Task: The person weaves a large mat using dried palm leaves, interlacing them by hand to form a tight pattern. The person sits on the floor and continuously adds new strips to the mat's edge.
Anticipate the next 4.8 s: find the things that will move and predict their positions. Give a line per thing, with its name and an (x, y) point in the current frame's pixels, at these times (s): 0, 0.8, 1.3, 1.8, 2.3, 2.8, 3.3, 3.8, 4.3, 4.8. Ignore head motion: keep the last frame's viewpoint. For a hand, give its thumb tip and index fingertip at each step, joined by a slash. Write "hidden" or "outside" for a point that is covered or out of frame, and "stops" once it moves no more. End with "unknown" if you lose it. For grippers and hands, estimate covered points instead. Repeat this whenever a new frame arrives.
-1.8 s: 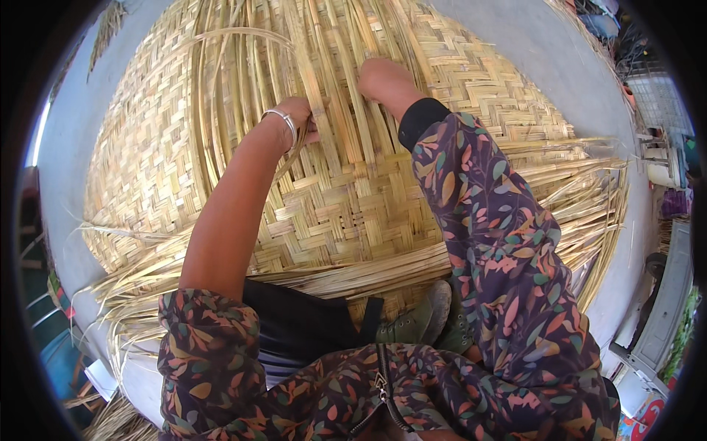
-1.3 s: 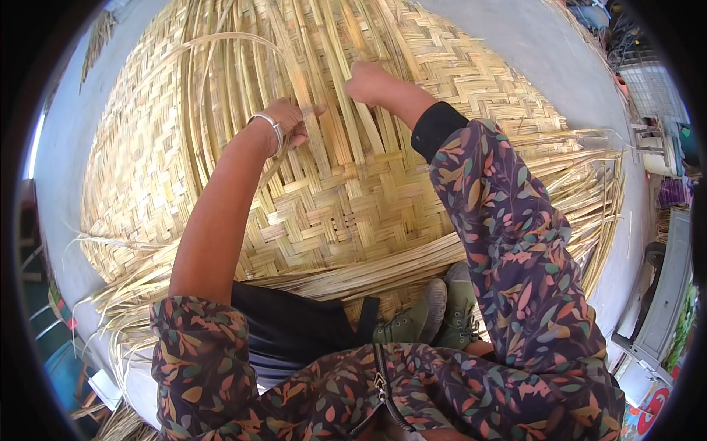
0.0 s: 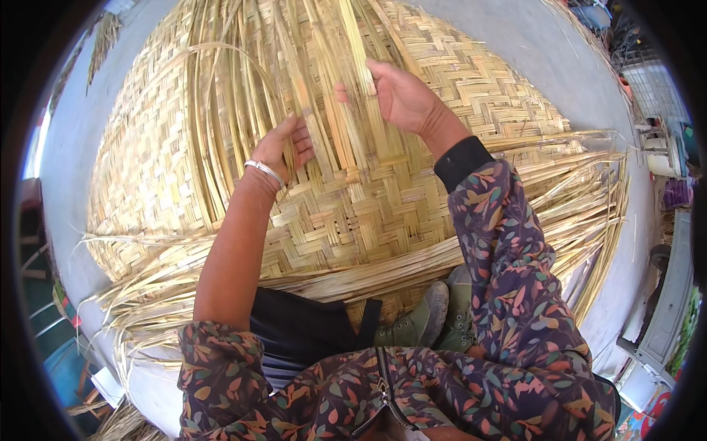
long dried palm strip: (289, 149) (332, 87) (391, 107) (403, 108) (388, 114) (392, 147) (389, 141) (386, 149) (356, 157) (344, 161)
left hand: (295, 113)/(307, 120) (313, 117)/(313, 121) (305, 144)/(296, 149) (299, 142)/(290, 149) (295, 143)/(288, 150) (309, 173)/(299, 176) (355, 172)/(348, 148) (357, 174)/(350, 160) (319, 173)/(310, 157) (327, 134)/(313, 132)
right hand: (372, 59)/(342, 70) (369, 57)/(359, 55) (490, 79)/(480, 75) (469, 86)/(465, 83) (472, 91)/(464, 89) (430, 133)/(424, 128) (401, 130)/(405, 132) (397, 140)/(408, 153) (382, 161)/(380, 164) (367, 154)/(360, 158)

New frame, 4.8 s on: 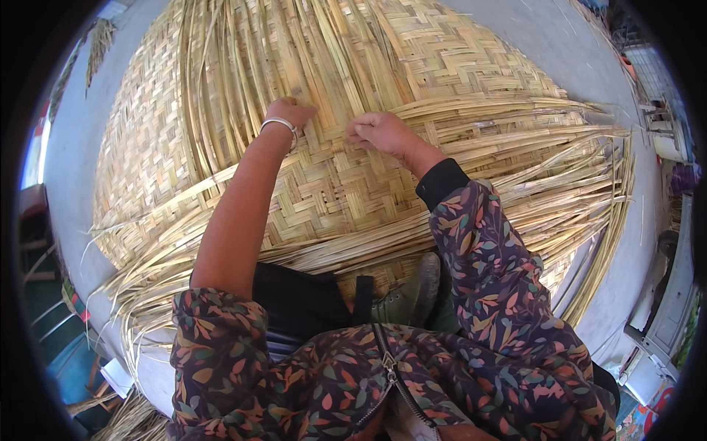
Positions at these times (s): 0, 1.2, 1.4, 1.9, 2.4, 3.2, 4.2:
long dried palm strip: (331, 135) (343, 131) (345, 129) (379, 117) (440, 103) (385, 72) (369, 71)
left hand: (316, 110)/(303, 110) (332, 130)/(291, 115) (334, 133)/(295, 117) (352, 124)/(337, 85) (405, 115)/(397, 112) (387, 96)/(376, 82) (386, 82)/(391, 82)
right hand: (354, 126)/(348, 131) (369, 110)/(368, 108) (369, 112)/(369, 111) (461, 102)/(456, 105) (505, 57)/(495, 55) (401, 72)/(412, 76) (395, 80)/(393, 80)

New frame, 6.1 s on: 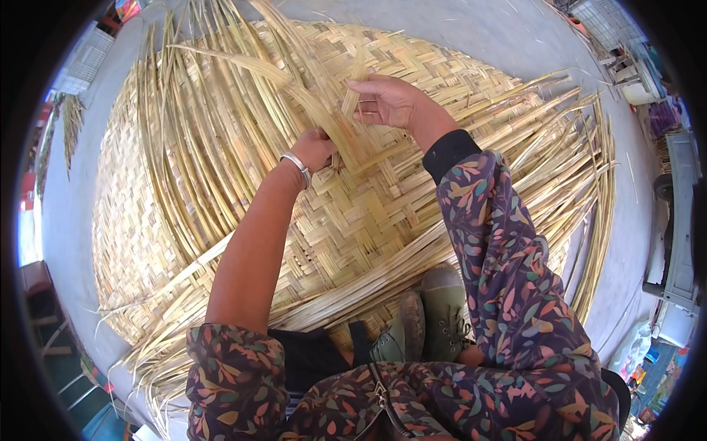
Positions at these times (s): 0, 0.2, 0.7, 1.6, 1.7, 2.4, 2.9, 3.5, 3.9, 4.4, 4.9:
long dried palm strip: (349, 105) (370, 108) (378, 151) (371, 153) (371, 151) (368, 163) (333, 182) (246, 222) (239, 235) (240, 203) (252, 190)
left hand: (346, 143)/(349, 134) (346, 144)/(349, 134) (328, 167)/(317, 145) (345, 189)/(338, 168) (345, 189)/(338, 168) (348, 188)/(341, 167) (307, 215)/(293, 199) (191, 246)/(196, 244) (180, 236)/(195, 226) (177, 173)/(203, 173) (238, 179)/(232, 181)
right hand: (351, 82)/(346, 84) (378, 90)/(377, 91) (404, 126)/(410, 130) (384, 125)/(393, 131) (383, 124)/(393, 130) (393, 140)/(401, 148) (392, 168)/(387, 163) (314, 186)/(308, 176) (270, 217)/(269, 210) (260, 212)/(268, 206) (260, 208)/(273, 205)

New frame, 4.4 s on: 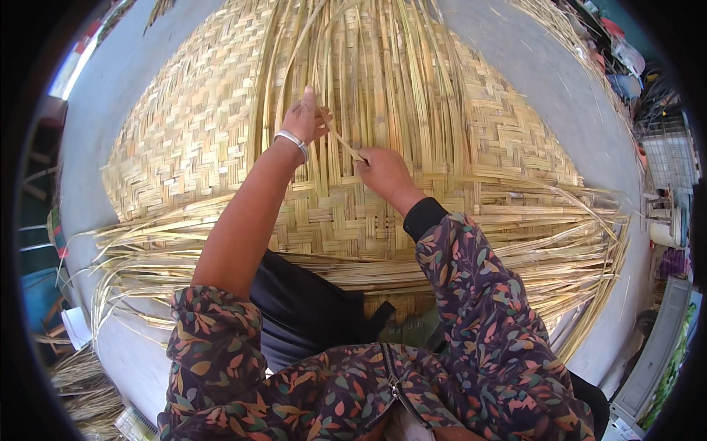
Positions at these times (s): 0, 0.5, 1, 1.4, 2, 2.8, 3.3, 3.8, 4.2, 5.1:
long dried palm strip: (345, 146) (361, 142) (346, 143) (327, 149) (305, 169) (305, 176) (282, 181) (320, 134) (325, 135) (315, 140)
left hand: (311, 82)/(318, 100) (345, 125)/(334, 124) (336, 113)/(342, 115) (295, 126)/(301, 127) (210, 144)/(212, 152) (117, 230)/(116, 241) (80, 315)/(85, 320) unknown
right hand: (358, 163)/(366, 163) (361, 160)/(372, 165) (352, 162)/(358, 156) (354, 164)/(357, 160) (375, 177)/(365, 166) (374, 182)/(369, 173) (309, 175)/(311, 175) (313, 156)/(324, 158) (316, 156)/(331, 161) (314, 170)/(328, 171)

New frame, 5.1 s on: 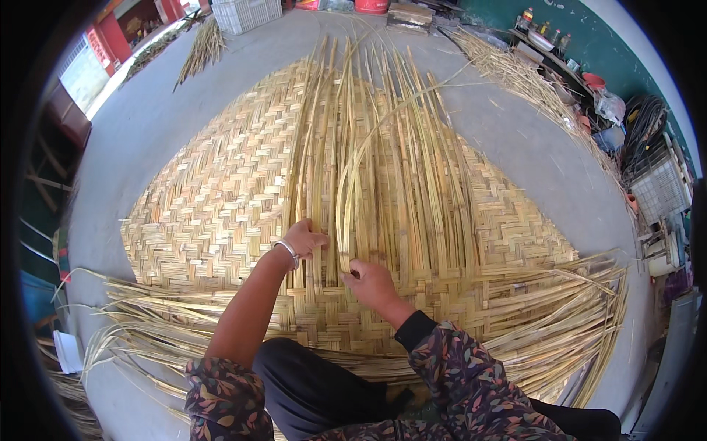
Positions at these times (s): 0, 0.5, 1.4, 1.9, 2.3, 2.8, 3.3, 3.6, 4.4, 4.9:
long dried palm strip: (345, 248) (341, 246) (300, 243) (298, 268) (305, 270) (312, 275) (324, 276) (324, 279) (284, 281) (276, 279)
left hand: (325, 238)/(321, 234) (328, 239)/(315, 240) (282, 240)/(284, 240) (279, 260)/(276, 260) (280, 263)/(273, 265) (293, 279)/(292, 284) (309, 271)/(299, 272) (311, 278)/(299, 274) (122, 329)/(123, 325) (108, 361)/(107, 365)
right hand: (343, 276)/(355, 277) (340, 268)/(349, 267) (340, 268)/(336, 265) (342, 269)/(342, 267) (353, 275)/(346, 268) (357, 285)/(349, 284) (354, 284)/(348, 283) (355, 285)/(346, 283) (320, 283)/(313, 281) (298, 281)/(299, 278)

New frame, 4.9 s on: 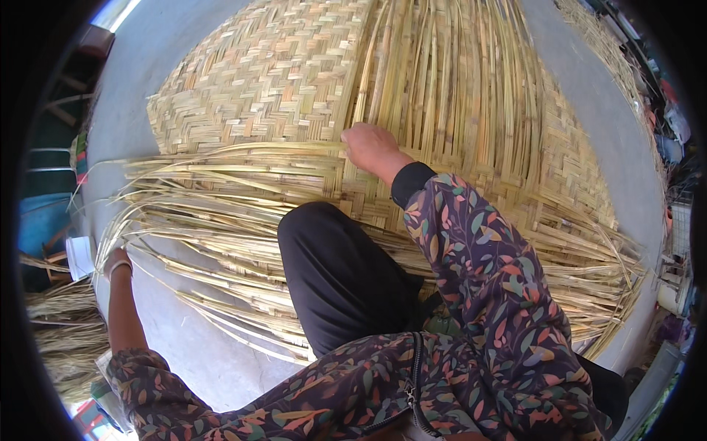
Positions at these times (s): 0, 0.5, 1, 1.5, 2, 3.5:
long dried palm strip: (320, 146) (349, 121) (361, 123) (345, 138) (332, 150) (481, 174)
right hand: (347, 149)/(348, 146) (350, 137)/(358, 137) (355, 135)/(363, 139) (352, 149)/(350, 143) (367, 165)/(362, 154) (519, 259)/(518, 254)

